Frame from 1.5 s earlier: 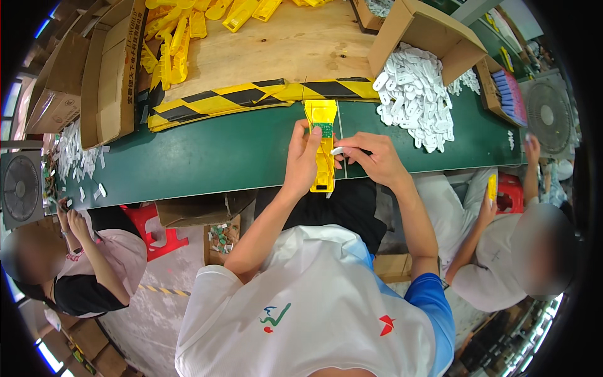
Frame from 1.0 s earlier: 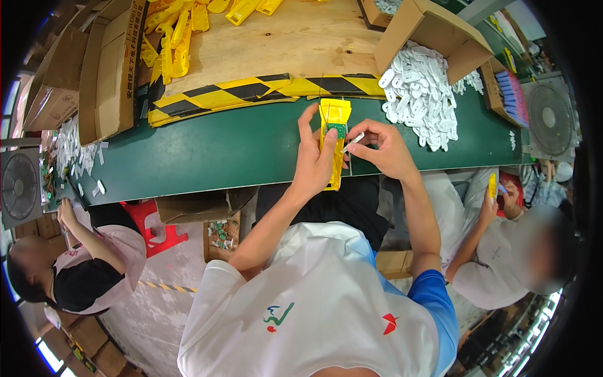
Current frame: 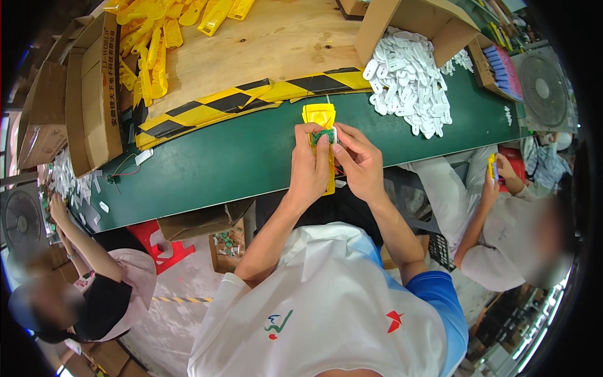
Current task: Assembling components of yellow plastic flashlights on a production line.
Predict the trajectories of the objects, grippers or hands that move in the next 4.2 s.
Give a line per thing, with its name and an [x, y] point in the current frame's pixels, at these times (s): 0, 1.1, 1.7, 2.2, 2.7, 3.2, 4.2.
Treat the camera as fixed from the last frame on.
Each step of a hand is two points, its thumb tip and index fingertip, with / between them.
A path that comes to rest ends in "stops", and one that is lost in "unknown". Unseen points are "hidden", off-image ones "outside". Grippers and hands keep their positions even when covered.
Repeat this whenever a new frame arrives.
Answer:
yellow flashlight housing: [322, 148] [318, 143] [322, 144] [312, 145] [308, 146] [299, 140] [306, 144]
white oval switch cover: [334, 135] [328, 134] [335, 129] [323, 130] [318, 133] [308, 126] [315, 125]
white oval switch cover: hidden hidden hidden hidden hidden [392, 103] [330, 134]
left hand: [324, 137]/[320, 130] [320, 134]/[313, 126] [309, 126]/[317, 110] [302, 131]/[304, 112] [291, 132]/[299, 112] [278, 127]/[294, 112] [289, 127]/[300, 111]
right hand: [337, 146]/[334, 127] [331, 148]/[330, 126] [337, 139]/[334, 122] [326, 145]/[325, 124] [324, 128]/[322, 117] [386, 106]/[391, 93] [335, 136]/[332, 123]

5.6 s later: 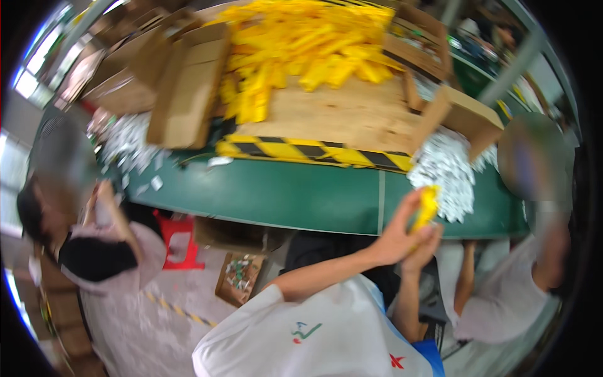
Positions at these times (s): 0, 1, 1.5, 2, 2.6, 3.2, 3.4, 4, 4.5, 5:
yellow flashlight housing: [426, 208] [483, 182] hidden hidden hidden hidden hidden hidden hidden hidden
white oval switch cover: hidden hidden [327, 200] [364, 172] [348, 183] [349, 183] [359, 181] [368, 185] [366, 185] [368, 193]
green circuit board with wired battery: [184, 164] [201, 171] [317, 161] [315, 176] [337, 189] [339, 195] [344, 196] [356, 194] [351, 192] [345, 193]
yellow flashlight housing: hidden hidden hidden hidden [243, 98] [314, 171] [341, 190] [350, 203] stops
left hand: [429, 230]/[419, 186] [202, 175]/[197, 166] [320, 164]/[320, 151] [314, 171]/[313, 158] [239, 103]/[224, 100] [324, 214]/[290, 164] [331, 203]/[335, 182] [340, 201]/[346, 192] [337, 199]/[345, 181] [340, 198]/[343, 185]
right hand: [427, 228]/[423, 227] [477, 190]/[481, 184] [328, 217]/[326, 200] [357, 192]/[354, 180] [347, 197]/[346, 192] [353, 196]/[350, 192] [356, 196]/[353, 193] [368, 195]/[365, 194] [364, 193]/[361, 194] [357, 194]/[357, 196]

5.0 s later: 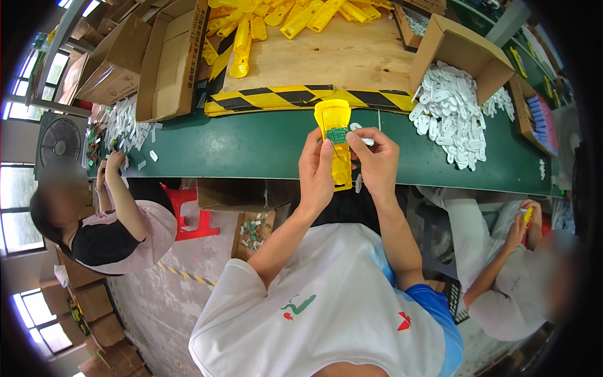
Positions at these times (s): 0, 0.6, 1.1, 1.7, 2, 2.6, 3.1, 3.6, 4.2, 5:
left hand: [328, 140]/[333, 127] [325, 140]/[332, 132] [330, 142]/[340, 136] [336, 130]/[338, 121] [336, 128]/[334, 124] [337, 127]/[338, 124] [344, 130]/[342, 129] [341, 127]/[344, 121] [341, 130]/[342, 115] [340, 128]/[341, 120]
right hand: [348, 136]/[350, 138] [348, 137]/[351, 146] [351, 139]/[355, 148] [368, 129]/[360, 130] [360, 129]/[358, 132] [353, 133]/[350, 134] [359, 138]/[357, 139] [359, 138]/[358, 143] [349, 138]/[356, 127] [348, 137]/[352, 120]

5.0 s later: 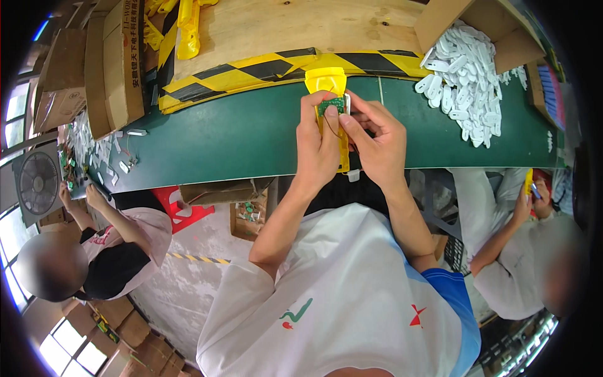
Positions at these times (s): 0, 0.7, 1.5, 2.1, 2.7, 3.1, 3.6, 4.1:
white oval switch cover: [347, 105] [354, 109] [358, 109] [345, 96] [343, 96] [348, 96] [358, 93] hidden
green circuit board with wired battery: [332, 106] [321, 105] [319, 102] [328, 97] [329, 97] [334, 96] [342, 93] [545, 137]
yellow flashlight housing: [333, 120] [322, 119] [319, 113] [327, 112] [330, 112] [334, 111] [339, 103] [529, 134]
left hand: [331, 108]/[331, 96] [320, 105]/[318, 93] [325, 102]/[321, 91] [333, 97]/[329, 88] [332, 100]/[332, 91] [337, 99]/[336, 90] [347, 98]/[342, 83] [400, 145]/[406, 127]
right hand: [343, 118]/[346, 94] [351, 118]/[347, 105] [354, 115]/[353, 96] [352, 109]/[351, 85] [345, 111]/[340, 91] [350, 108]/[349, 87] [363, 124]/[369, 86] [521, 140]/[540, 135]

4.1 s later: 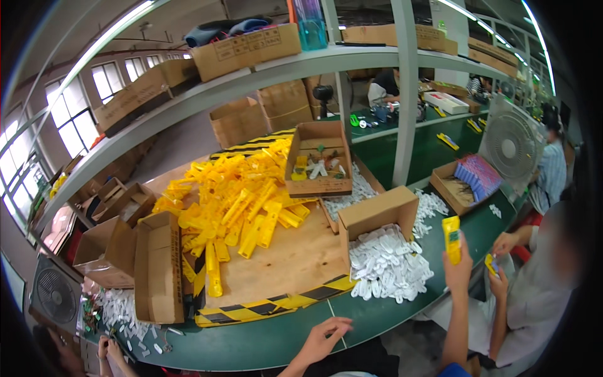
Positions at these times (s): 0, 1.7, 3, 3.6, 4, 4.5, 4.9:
green circuit board with wired battery: [453, 237] [440, 221] [440, 221] hidden hidden hidden hidden
yellow flashlight housing: [453, 241] [442, 229] [442, 229] hidden hidden hidden hidden
gray and black work glove: [215, 31] [249, 255] [289, 344] [289, 344] [289, 344] [291, 337] [294, 329]
left hand: [343, 327]/[345, 316] [206, 131]/[187, 161] [208, 342]/[219, 308] [272, 317]/[256, 284] [215, 352]/[230, 322] outside/[319, 368] [297, 357]/[296, 347]
right hand: [444, 255]/[457, 234] [512, 355]/[520, 344] [304, 310]/[306, 293] [284, 320]/[251, 294] [332, 286]/[329, 281] [316, 353]/[324, 348] [303, 343]/[304, 337]

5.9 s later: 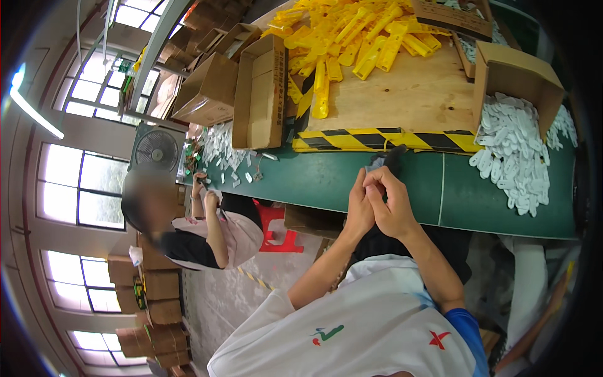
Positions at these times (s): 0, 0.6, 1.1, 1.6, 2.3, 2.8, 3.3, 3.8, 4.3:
gray and black work glove: [383, 163] [393, 156] [386, 99] [415, 113] [376, 90] [393, 82] [371, 122] [364, 131] [355, 125]
left hand: [376, 183]/[376, 176] [394, 160]/[402, 152] [369, 114]/[374, 105] [392, 91]/[404, 85] [366, 64]/[381, 51] [312, 56]/outside [411, 102]/[393, 82] [419, 122]/[401, 100] [407, 110]/[380, 86]
right hand: [372, 187]/[370, 184] [384, 192]/[385, 179] [368, 166]/[374, 154] [379, 144]/[389, 138] [389, 139]/[401, 144] [332, 120]/[337, 91] [390, 151]/[399, 149] [382, 157]/[391, 159] [380, 171]/[388, 172]

